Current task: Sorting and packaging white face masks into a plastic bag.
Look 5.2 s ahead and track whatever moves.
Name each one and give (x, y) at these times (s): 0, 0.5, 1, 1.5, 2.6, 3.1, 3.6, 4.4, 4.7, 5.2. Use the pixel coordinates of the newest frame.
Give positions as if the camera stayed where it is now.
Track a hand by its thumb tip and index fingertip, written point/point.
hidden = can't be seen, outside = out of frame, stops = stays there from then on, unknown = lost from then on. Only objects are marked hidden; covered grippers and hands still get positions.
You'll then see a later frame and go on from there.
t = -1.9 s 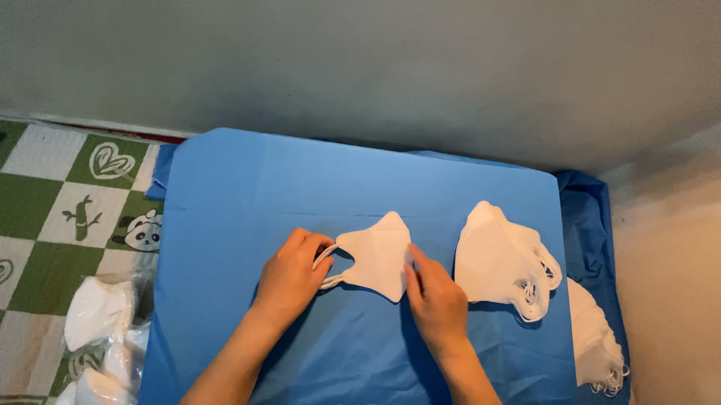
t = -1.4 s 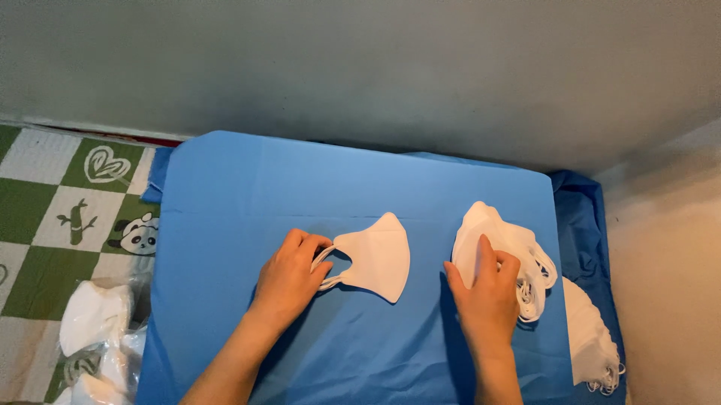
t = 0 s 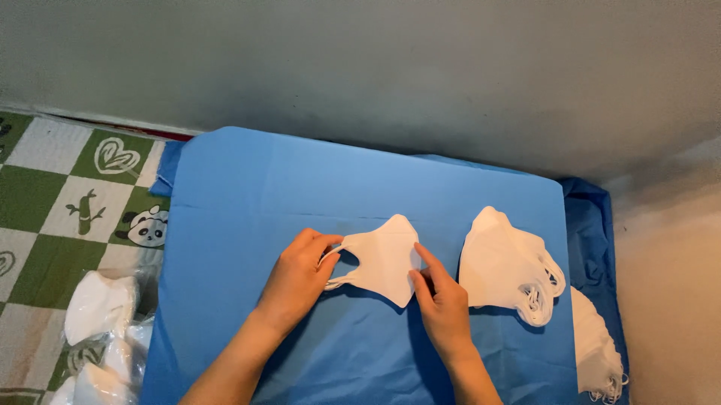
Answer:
white face mask: (495, 266) (495, 266) (495, 266) (486, 264) (503, 258) (508, 274) (388, 260) stops
left hand: (334, 255)/(340, 239) (336, 261)/(331, 236) (337, 260)/(330, 237) (336, 260)/(329, 237) (337, 258)/(331, 235) (351, 257)/(349, 230) (336, 252)/(341, 234) (333, 265)/(337, 244) (335, 265)/(336, 243) (343, 253)/(341, 233)
right hand: (412, 276)/(416, 247) (450, 273)/(468, 248) (459, 281)/(491, 250) (465, 298)/(490, 253) (481, 296)/(478, 268) (527, 322)/(544, 283) (414, 280)/(419, 253) (432, 280)/(441, 257) (454, 275)/(488, 248) (503, 284)/(506, 257)

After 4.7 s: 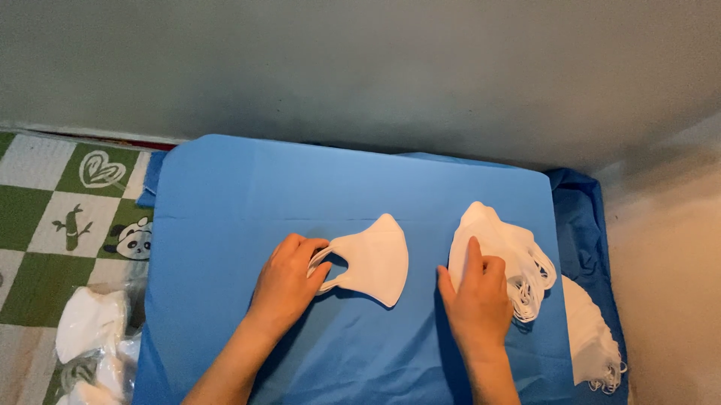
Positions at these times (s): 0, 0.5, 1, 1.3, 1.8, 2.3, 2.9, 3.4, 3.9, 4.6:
white face mask: (484, 250) (488, 251) (387, 259) (376, 261) (373, 260) (372, 260) (372, 260) hidden hidden hidden
white face mask: hidden hidden (481, 256) (481, 256) (481, 256) (481, 256) (475, 266) (375, 258) stops
left hand: (324, 266)/(323, 244) (329, 255)/(326, 234) (333, 258)/(338, 236) (328, 255)/(334, 239) (318, 264)/(326, 244) (327, 266)/(322, 241) (338, 262)/(338, 234) (321, 256)/(326, 234) (318, 264)/(325, 245) (325, 267)/(325, 245)
right hand: (444, 270)/(476, 241) (491, 277)/(492, 250) (417, 279)/(428, 240) (404, 278)/(409, 248) (400, 278)/(401, 252) (444, 273)/(479, 240) (493, 299)/(499, 281) (403, 280)/(414, 244) (396, 282)/(400, 252) (441, 272)/(474, 234)

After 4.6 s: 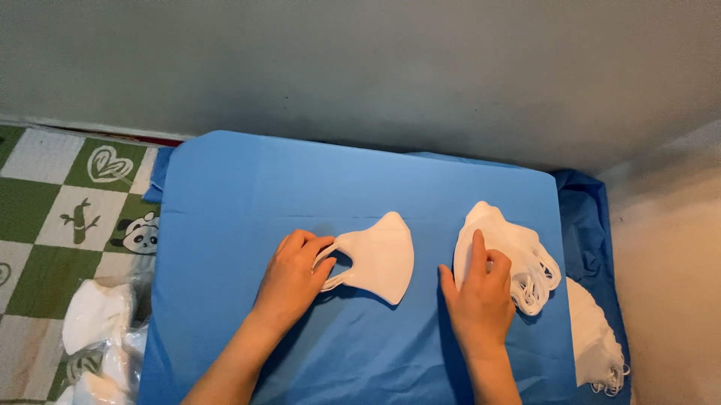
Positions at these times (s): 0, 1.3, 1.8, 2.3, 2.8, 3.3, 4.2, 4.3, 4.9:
white face mask: (488, 245) (377, 258) (374, 262) (374, 258) (374, 258) (374, 258) hidden hidden hidden
white face mask: hidden (485, 255) (485, 255) (485, 255) (492, 248) (429, 276) (376, 260) stops
left hand: (330, 262)/(331, 241) (326, 256)/(333, 240) (321, 260)/(328, 246) (328, 261)/(328, 241) (329, 261)/(327, 237) (361, 295)/(354, 226) (325, 265)/(329, 240) (326, 264)/(331, 243) (335, 263)/(330, 238)
right hand: (445, 270)/(480, 233) (405, 275)/(410, 247) (402, 280)/(405, 255) (441, 273)/(476, 245) (477, 274)/(480, 261) (469, 318)/(466, 295) (404, 281)/(405, 255) (403, 281)/(404, 257) (450, 275)/(482, 246)

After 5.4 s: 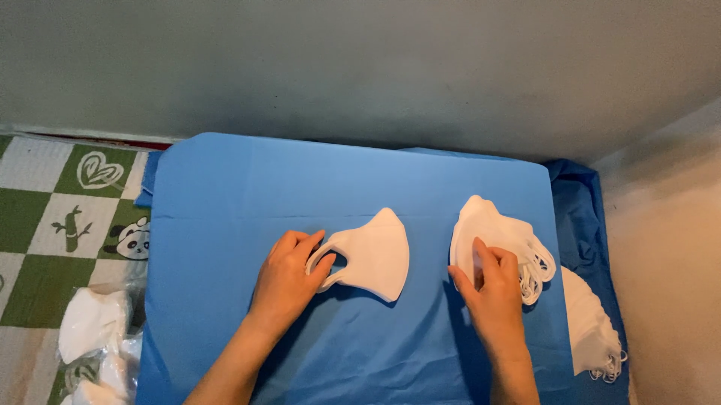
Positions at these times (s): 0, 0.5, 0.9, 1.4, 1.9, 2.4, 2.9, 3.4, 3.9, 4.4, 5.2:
white face mask: (482, 242) (474, 258) (369, 258) (362, 258) (366, 259) (367, 251) (367, 251) (367, 251) hidden hidden hidden
white face mask: hidden hidden (479, 250) (479, 250) (479, 250) (479, 250) (491, 241) (405, 261) (375, 256) (371, 258) (378, 257)
left hand: (328, 259)/(319, 236) (343, 261)/(329, 218) (330, 263)/(332, 231) (322, 258)/(327, 238) (319, 260)/(326, 241) (325, 264)/(320, 233) (330, 258)/(323, 230) (347, 283)/(344, 230) (324, 258)/(330, 237) (321, 262)/(325, 239) (329, 263)/(325, 238)
right hand: (451, 271)/(475, 243) (497, 300)/(503, 281) (413, 282)/(426, 244) (399, 279)/(399, 254) (398, 280)/(397, 259) (447, 267)/(481, 236) (487, 267)/(487, 247) (440, 294)/(460, 243) (402, 277)/(412, 245) (397, 279)/(401, 253) (450, 267)/(487, 234)

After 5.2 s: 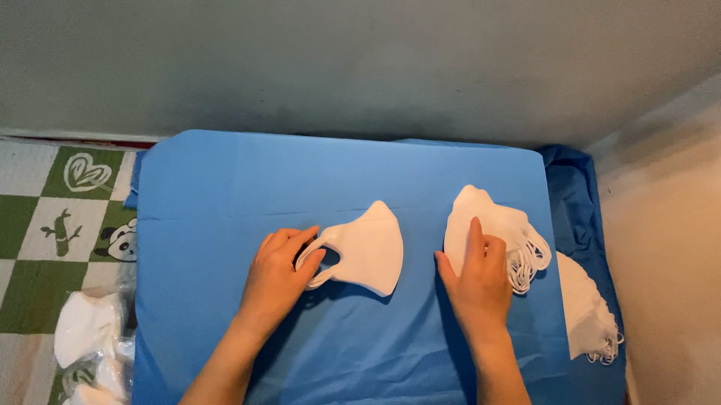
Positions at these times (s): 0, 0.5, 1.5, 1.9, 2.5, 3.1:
white face mask: (478, 228) (483, 227) (360, 247) (359, 246) (370, 245) (370, 245)
white face mask: hidden hidden (473, 232) (473, 232) (473, 232) (455, 248)
left hand: (318, 255)/(314, 230) (318, 251)/(314, 226) (310, 251)/(317, 231) (305, 252)/(312, 230) (328, 259)/(320, 225) (336, 260)/(324, 218)
right hand: (441, 254)/(477, 219) (484, 251)/(484, 225) (392, 265)/(400, 235) (388, 264)/(391, 240) (436, 249)/(473, 223) (482, 284)/(506, 249)

